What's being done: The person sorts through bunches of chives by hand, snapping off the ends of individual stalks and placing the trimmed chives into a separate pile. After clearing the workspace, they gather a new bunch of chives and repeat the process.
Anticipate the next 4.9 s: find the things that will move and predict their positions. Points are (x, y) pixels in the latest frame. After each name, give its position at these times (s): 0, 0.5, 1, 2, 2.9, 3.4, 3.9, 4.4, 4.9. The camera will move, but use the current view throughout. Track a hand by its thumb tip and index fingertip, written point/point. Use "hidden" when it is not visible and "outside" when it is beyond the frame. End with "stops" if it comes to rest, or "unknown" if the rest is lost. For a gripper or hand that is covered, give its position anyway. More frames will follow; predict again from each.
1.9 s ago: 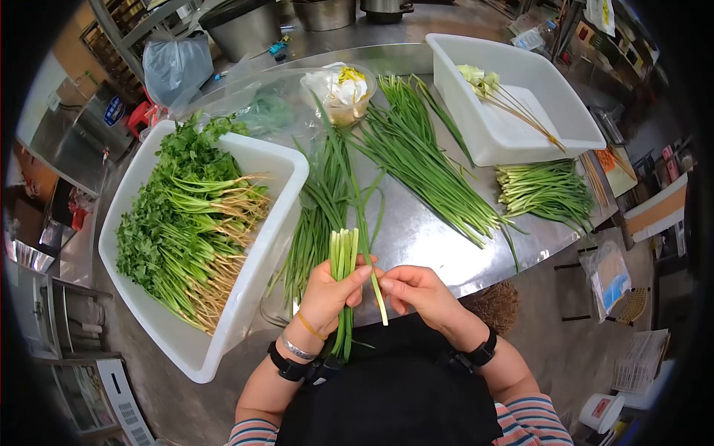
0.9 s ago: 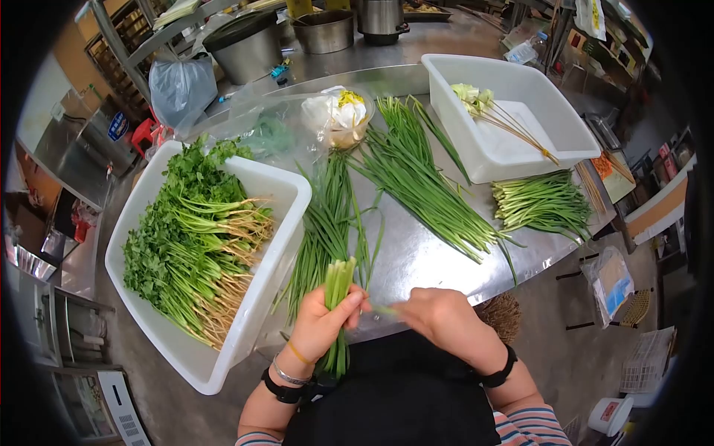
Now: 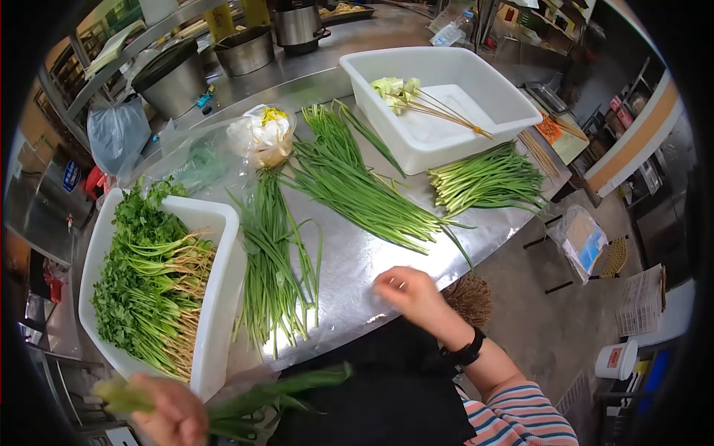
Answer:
bunch of trimmed chives: (212, 415) (264, 349) (274, 320) (291, 321) (317, 342) (270, 357) (271, 333) (290, 344) (301, 319)
left hand: (151, 394)/(157, 392) (274, 333)/(282, 337) (290, 300)/(288, 294) (306, 299)/(310, 290) (333, 326)/(346, 326) (282, 348)/(286, 348) (278, 318)/(288, 320) (314, 321)/(320, 311) (315, 305)/(324, 293)
right hand: (379, 293)/(379, 281) (405, 252)/(408, 248) (346, 306)/(351, 296) (331, 325)/(328, 317) (338, 314)/(338, 305) (415, 251)/(420, 245) (367, 293)/(364, 293) (344, 342)/(344, 335) (332, 288)/(331, 275)

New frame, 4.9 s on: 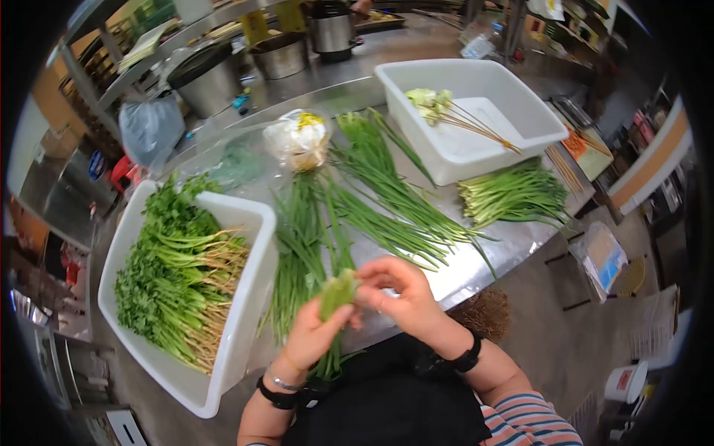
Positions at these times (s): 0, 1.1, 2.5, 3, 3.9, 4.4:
bunch of trimmed chives: (332, 318) (301, 328) (304, 313) (305, 316) (347, 298) (353, 297)
left hand: (348, 305)/(356, 294) (309, 306)/(313, 304) (293, 286)/(291, 279) (298, 288)/(305, 283) (327, 322)/(341, 321) (343, 344)/(350, 347)
right hand: (365, 289)/(365, 277) (391, 297)/(392, 288) (464, 279)/(461, 282) (420, 251)/(423, 250) (326, 294)/(324, 296) (290, 312)/(303, 327)

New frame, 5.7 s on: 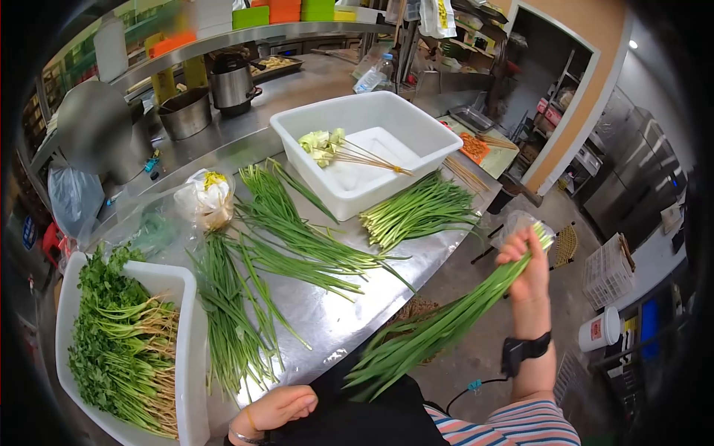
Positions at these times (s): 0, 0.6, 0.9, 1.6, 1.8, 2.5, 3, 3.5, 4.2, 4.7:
bunch of trimmed chives: (457, 314) (428, 194) (423, 207) (418, 209) stops
bunch of long untrimmed chives: (307, 252) (307, 252) (307, 252) (307, 252) (307, 252) (288, 253) (286, 248) (276, 286) (277, 290) (266, 285)
left hand: (312, 400)/(314, 411) (287, 362)/(286, 358) (289, 360)/(287, 353) (287, 362)/(284, 356) (286, 362)/(283, 357) (280, 363)/(276, 359) (274, 364)/(271, 358) (301, 360)/(311, 350) (279, 344)/(291, 341) (273, 338)/(273, 329)
right hand: (533, 225)/(527, 238) (411, 199)/(404, 197) (390, 212)/(378, 206) (376, 231)/(376, 196) (374, 236)/(375, 223) (334, 293)/(334, 277) (284, 292)/(281, 292) (277, 312)/(266, 302) (282, 311)/(275, 306) (284, 312)/(288, 318)

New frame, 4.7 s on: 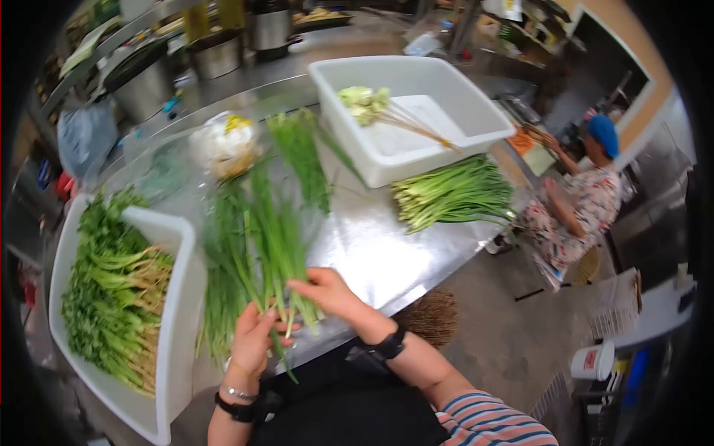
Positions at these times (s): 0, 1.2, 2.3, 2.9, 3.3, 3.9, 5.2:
single chive stalk: hidden hidden (284, 285) (289, 257) (294, 241) (300, 240) (314, 249)
left hand: (273, 310)/(276, 300) (269, 288)/(263, 284) (283, 332)/(285, 327) (285, 333)/(287, 329) (287, 333)/(291, 325) (286, 328)/(289, 329) (213, 342)/(209, 332)
right hand: (291, 282)/(295, 288) (320, 276)/(322, 255) (289, 308)/(286, 310) (295, 305)/(291, 299) (291, 309)/(288, 302) (295, 302)/(293, 298) (309, 282)/(302, 276)

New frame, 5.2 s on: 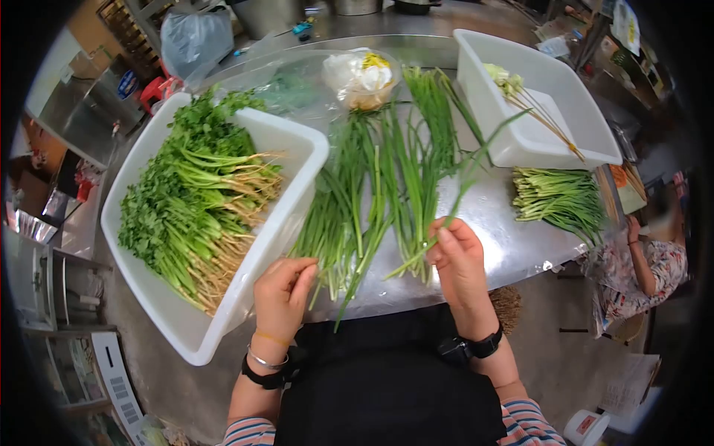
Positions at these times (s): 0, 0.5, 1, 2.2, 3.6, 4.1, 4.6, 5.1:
single chive stalk: (459, 201) (433, 213) (455, 206) (381, 297) (328, 312) (344, 306) (361, 293) (367, 302)
single chive stalk: hidden hidden hidden hidden (448, 164) (438, 176) (347, 201) (339, 252)
left hand: (310, 267)/(310, 255) (397, 282)/(395, 277) (397, 274)/(399, 278) (302, 245)/(320, 249) (330, 262)/(340, 266) (358, 255)/(369, 254) (374, 239)/(376, 235) (377, 257)/(380, 244)
right hand: (444, 231)/(436, 224) (418, 244)/(408, 235) (416, 249)/(403, 239) (471, 313)/(468, 311) (456, 188)/(445, 196) (444, 230)/(422, 233) (411, 272)/(405, 271) (419, 267)/(421, 256)

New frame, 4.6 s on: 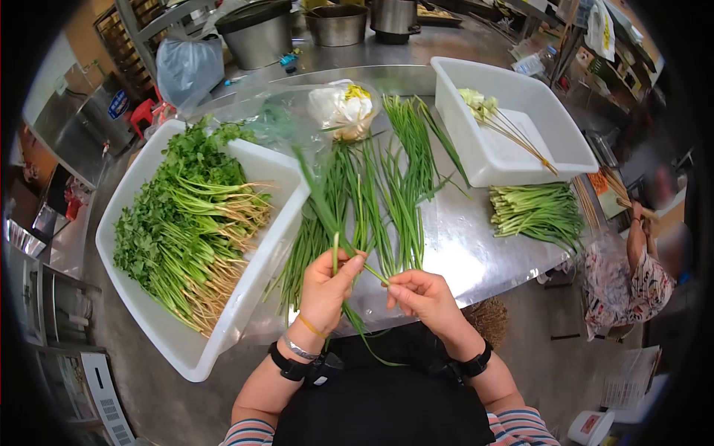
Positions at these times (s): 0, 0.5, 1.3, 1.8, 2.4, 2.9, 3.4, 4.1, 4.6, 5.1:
single chive stalk: (348, 310) (354, 317) (361, 337) (355, 342) (352, 344) (347, 342) (324, 336) (315, 347) (329, 344) (362, 348)
single chive stalk: (332, 226) (327, 273) (368, 310) (370, 316) (366, 315) (360, 319) (329, 338) (322, 348) (332, 346) (364, 351)
single chive stalk: hidden hidden hidden hidden hidden hidden hidden (411, 222) (383, 233) (375, 330)
left hand: (358, 260)/(360, 256) (361, 276)/(364, 265) (390, 295)/(403, 299) (389, 296)/(398, 301) (384, 295)/(393, 299) (373, 293)/(384, 306) (333, 288)/(344, 295) (337, 298)/(341, 299) (353, 293)/(361, 284) (405, 302)/(411, 318)
right hand: (394, 289)/(388, 288) (400, 284)/(401, 273) (418, 286)/(413, 278) (415, 289)/(417, 283) (403, 287)/(396, 286) (401, 293)/(400, 297) (454, 245)/(454, 237) (430, 278)/(434, 271) (424, 286)/(420, 278) (416, 296)/(408, 291)

